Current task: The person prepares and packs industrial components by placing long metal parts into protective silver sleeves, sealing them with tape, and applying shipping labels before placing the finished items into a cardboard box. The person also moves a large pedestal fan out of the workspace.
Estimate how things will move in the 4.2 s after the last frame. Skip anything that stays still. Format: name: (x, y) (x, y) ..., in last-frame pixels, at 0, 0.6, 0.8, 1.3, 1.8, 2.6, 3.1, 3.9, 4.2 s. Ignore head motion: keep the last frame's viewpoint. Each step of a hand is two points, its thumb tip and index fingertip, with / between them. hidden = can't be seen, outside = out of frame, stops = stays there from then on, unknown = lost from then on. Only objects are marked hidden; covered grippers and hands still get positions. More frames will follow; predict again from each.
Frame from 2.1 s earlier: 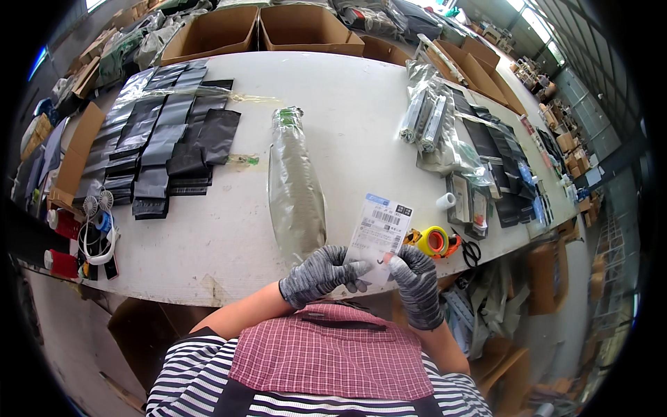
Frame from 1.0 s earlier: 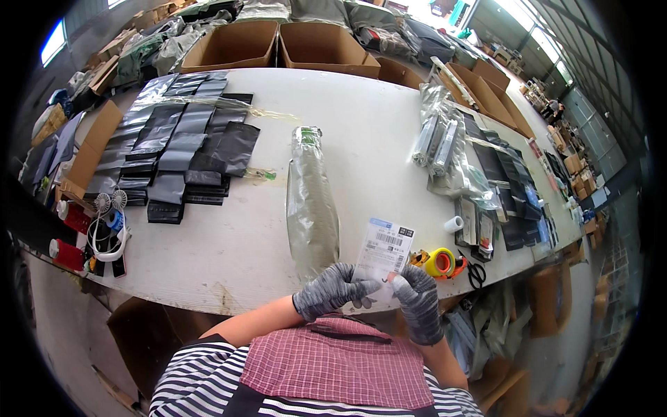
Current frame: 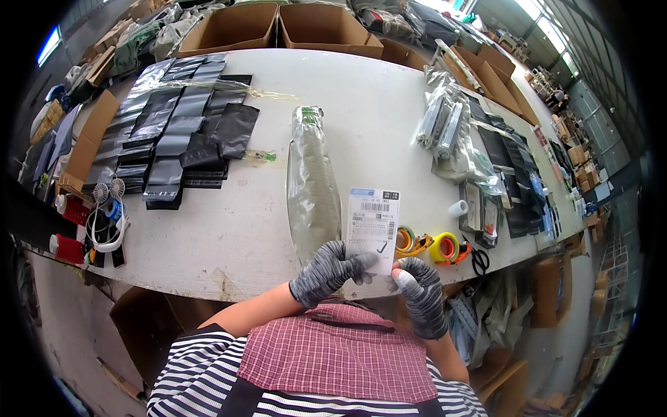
white shipping label: (372, 229) (370, 228) (369, 228) (369, 227) (369, 227) (384, 251) (316, 195) (323, 198) (316, 200)
left hand: (372, 261)/(375, 260) (372, 260)/(373, 259) (373, 259)/(374, 259) (373, 258)/(373, 260) (374, 259)/(375, 262) (352, 240)/(356, 246) (296, 214)/(304, 206) (321, 221)/(304, 200) (304, 222)/(300, 219)
right hand: (397, 273)/(393, 269) (395, 274)/(392, 272) (394, 274)/(392, 272) (395, 275)/(392, 274) (393, 274)/(391, 272) (404, 271)/(407, 269) (421, 338)/(429, 334) (327, 213)/(339, 194) (319, 287)/(340, 259)

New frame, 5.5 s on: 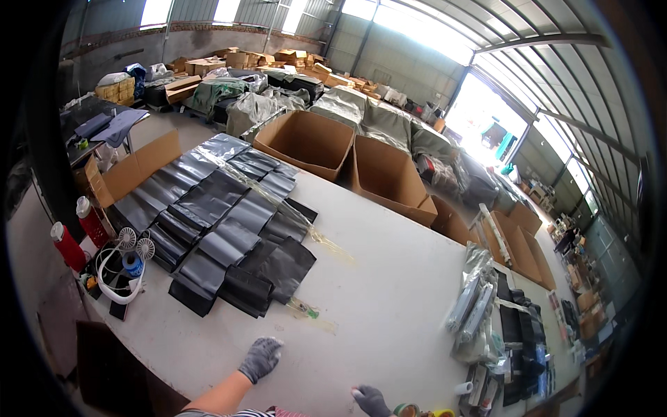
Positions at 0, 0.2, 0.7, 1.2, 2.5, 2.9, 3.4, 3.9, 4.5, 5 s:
left hand: (279, 355)/(282, 345) (280, 367)/(280, 355) (411, 388)/(420, 379) unknown
right hand: (352, 391)/(354, 389) outside outside outside outside (456, 403)/(450, 400) (472, 399)/(471, 396) outside outside unknown

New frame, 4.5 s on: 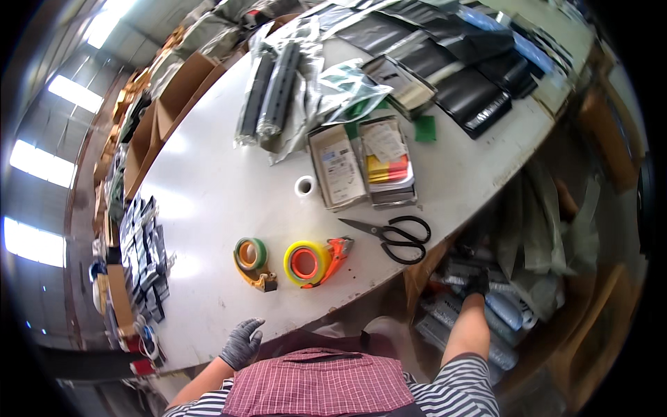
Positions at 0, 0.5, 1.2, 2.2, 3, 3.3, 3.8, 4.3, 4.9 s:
plastic-wrapped long metal rails: hidden (447, 390) (192, 270) stops
long silver protective sleeve: hidden hidden hidden (503, 224) (161, 274) (169, 274) (155, 286) (170, 270) (189, 268)
left hand: (259, 334)/(261, 323) (276, 329)/(285, 320) (173, 298)/(190, 278) (212, 296)/(191, 288) (167, 295)/(186, 289) (167, 301)/(177, 292) (174, 330)/(165, 324) (201, 343)/(196, 333) (192, 285)/(197, 281)
right hand: (483, 267)/(474, 268) (468, 390)/(457, 371) (177, 347)/(186, 315) (487, 264)/(491, 267) (198, 348)/(191, 340) (220, 334)/(220, 329) (166, 302)/(181, 309) (197, 315)/(210, 312) (218, 321)/(220, 317)

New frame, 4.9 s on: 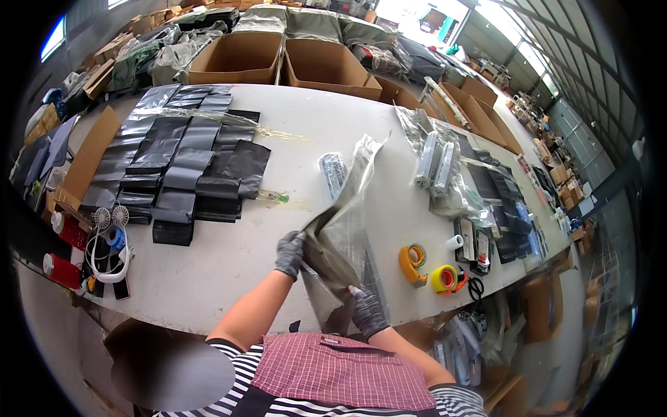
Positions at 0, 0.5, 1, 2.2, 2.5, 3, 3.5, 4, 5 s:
plastic-wrapped long metal rails: (360, 245) (354, 240) (371, 258) (395, 293) (369, 304) (373, 309) (382, 300) (369, 267) hidden
long silver protective sleeve: (337, 224) (322, 226) (261, 180) (341, 198) (327, 191) (337, 186) (365, 195) (328, 157) (342, 226)
left hand: (305, 239)/(305, 238) (310, 299)/(310, 269) (303, 249)/(286, 224) (330, 281)/(329, 277) (341, 273)/(342, 269) (347, 264)/(348, 262) (336, 267)/(331, 256) (334, 230)/(331, 230) (331, 326)/(332, 320)
right hand: (347, 294)/(343, 290) (352, 263)/(362, 253) (371, 317)/(398, 288) (401, 357)/(417, 321) (396, 365)/(407, 331) (399, 370)/(411, 337) (412, 359)/(402, 333) (366, 281)/(368, 262) (361, 333)/(358, 329)

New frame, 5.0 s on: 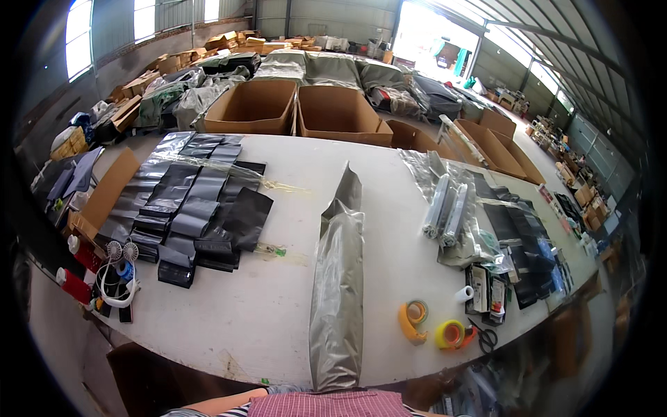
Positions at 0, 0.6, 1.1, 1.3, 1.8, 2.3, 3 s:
long silver protective sleeve: (339, 281) (352, 261) (325, 250) (333, 252) (342, 250) (339, 252) (331, 253)
left hand: (317, 378)/(321, 372) (331, 337)/(332, 335) (305, 328)/(312, 332) (324, 343)/(320, 345) (339, 353)/(331, 350) (336, 358)/(330, 350) (325, 354)/(319, 348)
right hand: (353, 387)/(351, 383) (370, 339)/(361, 339) (482, 304)/(482, 302) (491, 293)/(491, 293) (497, 291)/(497, 293) (498, 295)/(498, 293) (486, 306)/(486, 305)

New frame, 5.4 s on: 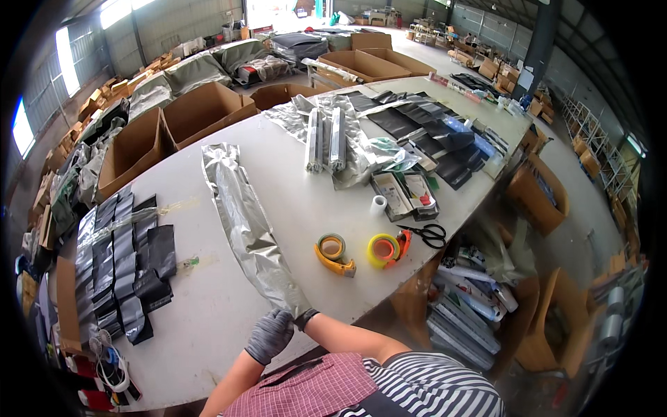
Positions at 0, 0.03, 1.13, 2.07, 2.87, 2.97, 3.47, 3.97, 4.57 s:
long silver protective sleeve: (248, 229) (243, 232) (249, 244) (249, 258) (267, 282) (266, 284) (254, 283) (254, 283) (271, 291)
orange dispenser with green tape: (332, 253) (332, 253) (332, 253) (332, 253) (332, 253) (320, 250) (332, 276) (358, 315) (356, 339)
left hand: (287, 325)/(287, 321) (286, 326)/(287, 322) (290, 334)/(286, 329) (271, 332)/(273, 331) (307, 374)/(305, 375) (303, 375)/(302, 375) (318, 338)/(302, 312) (321, 358)/(320, 357) (309, 370)/(303, 368)
right hand: (281, 284)/(270, 276) (281, 288)/(271, 278) (365, 257)/(364, 254) (313, 304)/(314, 304) (325, 286)/(326, 274) (313, 262)/(321, 250) (343, 250)/(324, 255) (378, 290)/(360, 294) (364, 327)/(348, 330)

